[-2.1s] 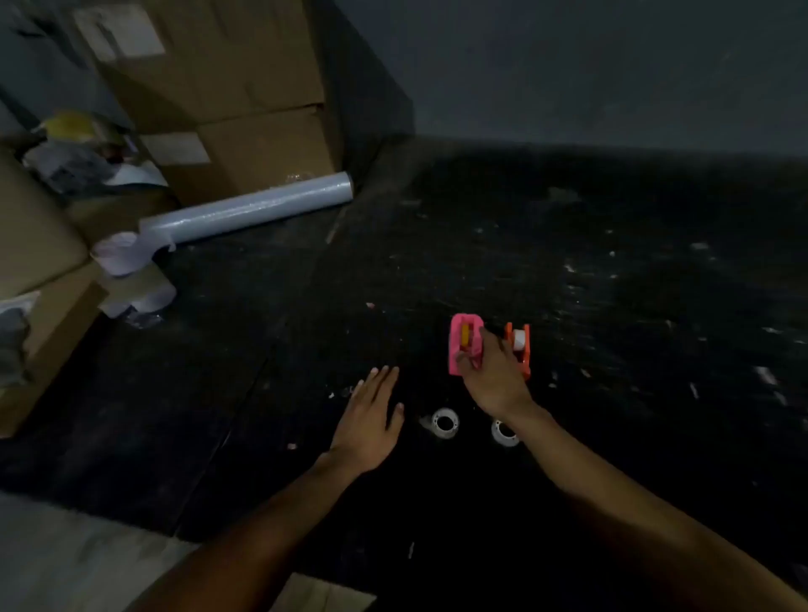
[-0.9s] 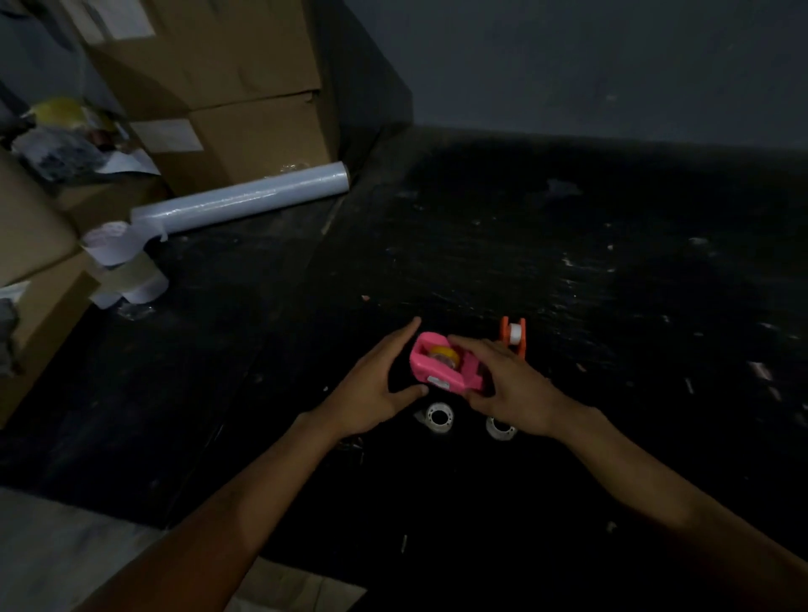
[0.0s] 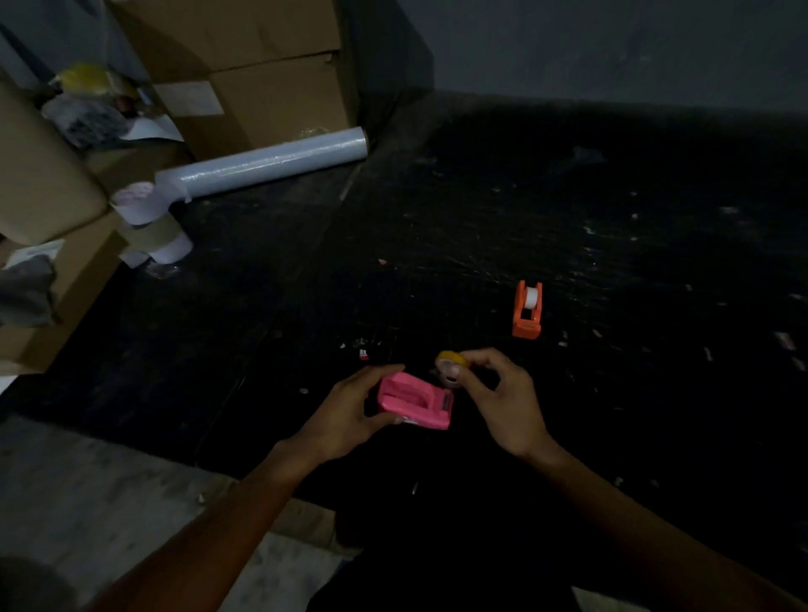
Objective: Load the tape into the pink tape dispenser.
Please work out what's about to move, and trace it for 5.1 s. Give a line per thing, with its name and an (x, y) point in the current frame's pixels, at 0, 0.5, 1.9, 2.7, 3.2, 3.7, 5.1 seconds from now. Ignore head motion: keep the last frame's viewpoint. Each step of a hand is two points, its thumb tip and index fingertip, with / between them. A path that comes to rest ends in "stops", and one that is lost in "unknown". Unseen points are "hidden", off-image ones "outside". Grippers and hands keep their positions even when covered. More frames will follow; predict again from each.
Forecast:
pink tape dispenser: (415, 400) (398, 401) (426, 394) (426, 394) (426, 394) (426, 394) (381, 401)
yellowish tape roll: (451, 365) (476, 372) (479, 427) stops
clear tape roll: hidden hidden (514, 378) (500, 363) (480, 345) (480, 348) (389, 391)
small clear plastic spindle: (449, 370) (473, 375) (424, 367) (445, 358) (464, 343) (475, 349) hidden
left hand: (401, 419)/(403, 366) (383, 397)/(387, 338) (427, 372)/(429, 356) (448, 363)/(451, 346) (465, 349)/(466, 332) (459, 361)/(475, 332) (384, 413)/(373, 370)
right hand: (451, 367)/(450, 362) (478, 369)/(476, 372) (495, 394)/(500, 383) (497, 355)/(493, 346) (482, 358)/(486, 327) (486, 351)/(485, 327) (389, 403)/(386, 382)

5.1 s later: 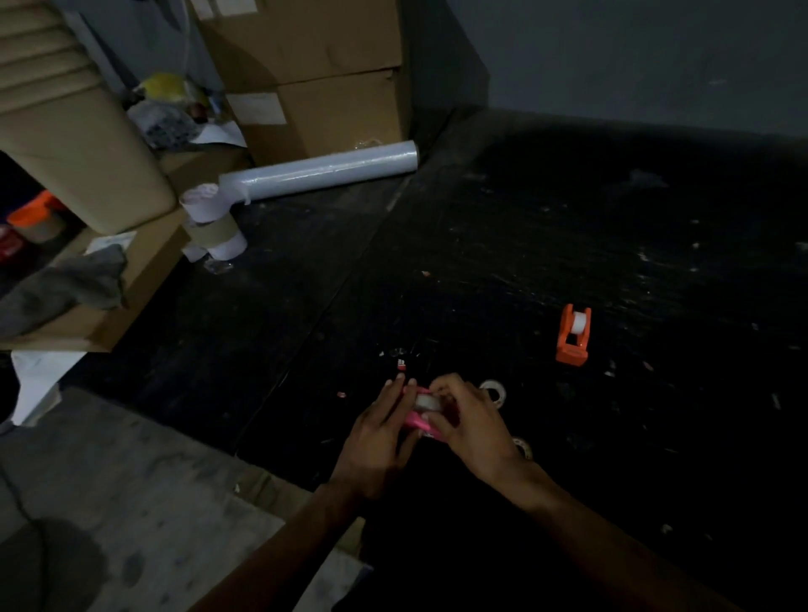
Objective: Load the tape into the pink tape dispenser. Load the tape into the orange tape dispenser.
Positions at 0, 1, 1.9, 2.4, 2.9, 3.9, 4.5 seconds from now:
pink tape dispenser: (423, 414) (435, 404) (437, 403) (418, 397) (501, 338) (506, 322) (506, 322)
clear tape roll: (427, 404) (430, 395) (431, 394) (424, 392) (513, 331) (509, 313) (509, 313)
left hand: (420, 425)/(411, 381) (418, 414)/(415, 371) (419, 418)/(416, 371) (378, 405)/(374, 362) (426, 371)/(417, 338) (439, 359)/(435, 327) (441, 358)/(436, 327)
right hand: (425, 416)/(424, 395) (451, 395)/(449, 396) (471, 411)/(483, 409) (419, 417)/(417, 367) (486, 338)/(523, 307) (535, 300)/(567, 273) (558, 332)/(589, 311)

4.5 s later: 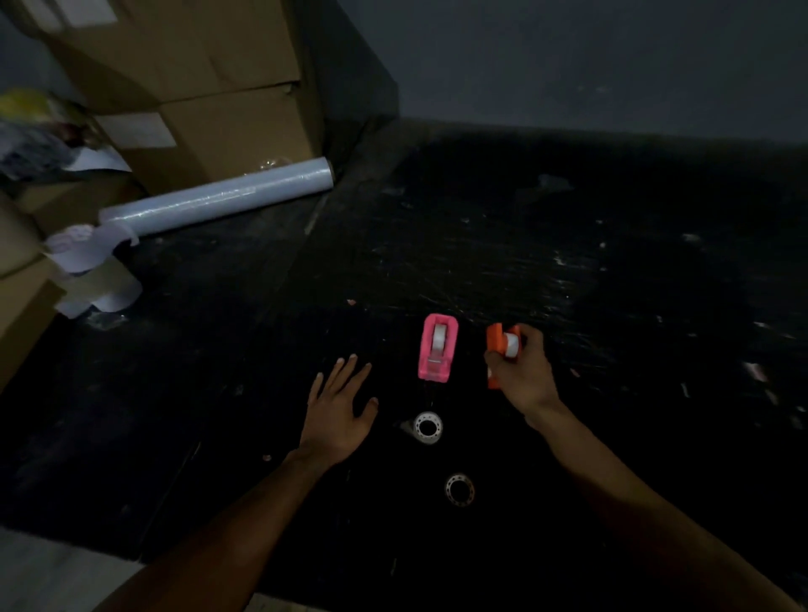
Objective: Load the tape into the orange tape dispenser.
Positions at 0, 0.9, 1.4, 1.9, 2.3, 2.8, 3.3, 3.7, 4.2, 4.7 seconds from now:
orange tape dispenser body: (505, 351) (475, 429) (485, 422) (464, 426) (441, 448) (477, 417) (498, 412) (502, 419) (473, 423) (456, 438)
orange dispenser side piece: (492, 348) (456, 422) (395, 434) (350, 450) (341, 452) stops
white tape roll: (511, 344) (473, 407) (479, 400) (456, 402) (430, 423) (405, 466) (409, 493) stops
clear tape roll: (428, 428) (428, 428) (428, 428) (428, 428) (428, 428) (428, 428) (431, 426) (440, 414) (452, 398) (449, 405)
left hand: (375, 397)/(367, 362) (461, 418)/(455, 373) (405, 436)/(407, 390) (367, 461)/(364, 399) (432, 424)/(433, 392) (419, 470)/(426, 445) (424, 467)/(447, 427) (431, 437)/(453, 427) (454, 388)/(460, 375) (450, 391)/(458, 394)
right hand: (488, 354)/(515, 327) (474, 419)/(470, 372) (479, 411)/(479, 364) (462, 417)/(458, 372) (438, 437)/(431, 389) (476, 407)/(479, 366) (498, 402)/(505, 364) (502, 409)/(509, 371) (471, 418)/(477, 373) (452, 429)/(456, 379)

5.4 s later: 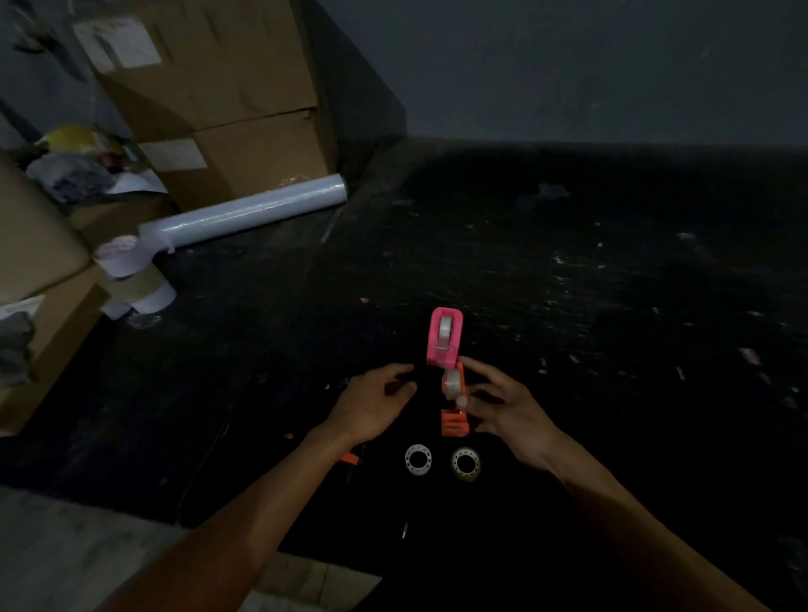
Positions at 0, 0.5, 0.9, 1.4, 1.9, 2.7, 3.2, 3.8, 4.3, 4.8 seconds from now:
orange tape dispenser body: (457, 404) (458, 409) (450, 414) (448, 415) (444, 412) (446, 398) stops
orange dispenser side piece: (350, 457) (362, 421) (396, 403) (425, 402) (428, 401) (438, 405) (433, 404) (432, 403) (436, 403) (439, 404)
clear tape roll: (452, 384) (454, 387) (446, 391) (447, 391) (443, 390) (437, 386) stops
left hand: (415, 383)/(414, 365) (366, 441)/(372, 386) (403, 412)/(405, 369) (435, 406)/(434, 361) (435, 406)/(437, 368) (420, 406)/(424, 366) (421, 401)/(426, 372) (422, 401)/(425, 377) (415, 402)/(427, 377) (412, 405)/(425, 374)
right hand: (455, 400)/(457, 358) (457, 403)/(460, 363) (451, 408)/(453, 365) (450, 409)/(449, 368) (446, 408)/(444, 367) (460, 418)/(448, 369) (445, 387)/(441, 388) (443, 389)/(440, 385) (440, 390)/(435, 383) (448, 382)/(434, 378)

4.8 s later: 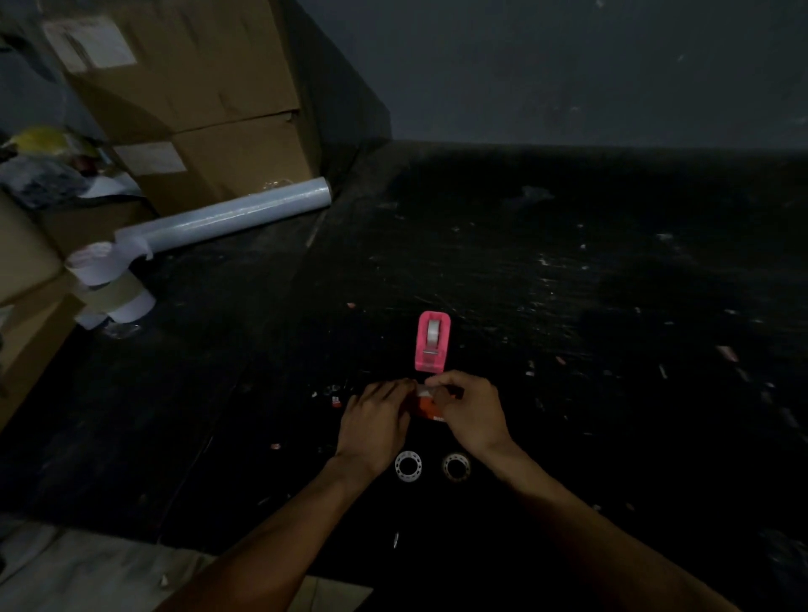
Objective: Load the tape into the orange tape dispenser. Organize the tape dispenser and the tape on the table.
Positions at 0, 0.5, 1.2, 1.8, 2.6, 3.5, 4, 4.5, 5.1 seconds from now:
orange tape dispenser body: (429, 405) (439, 404) (439, 405) (428, 404) (496, 351) (485, 346) stops
orange dispenser side piece: (428, 410) (436, 411) (437, 413) (426, 411) (487, 348) (474, 343) stops
yellowish tape roll: (456, 467) (456, 467) (456, 467) (456, 467) (456, 467) (456, 467) (456, 467) (437, 441) (374, 340)
white tape roll: (408, 466) (408, 466) (408, 466) (408, 466) (408, 466) (408, 466) (408, 464) (385, 432) (344, 345)
clear tape roll: (423, 392) (426, 392) (426, 395) (423, 395) (501, 342) (484, 334) stops
left hand: (401, 411)/(414, 380) (412, 407)/(414, 380) (412, 409)/(415, 383) (372, 415)/(381, 371) (380, 405)/(374, 374) (376, 405)/(375, 381) (410, 471)/(411, 438) (385, 444)/(387, 419) (345, 350)/(344, 329)
right hand: (436, 387)/(423, 384) (469, 387)/(465, 374) (469, 405)/(478, 393) (451, 397)/(452, 370) (484, 356)/(509, 348) (488, 375)/(505, 359) (460, 479)/(457, 440) (437, 457)/(431, 430) (371, 347)/(372, 338)

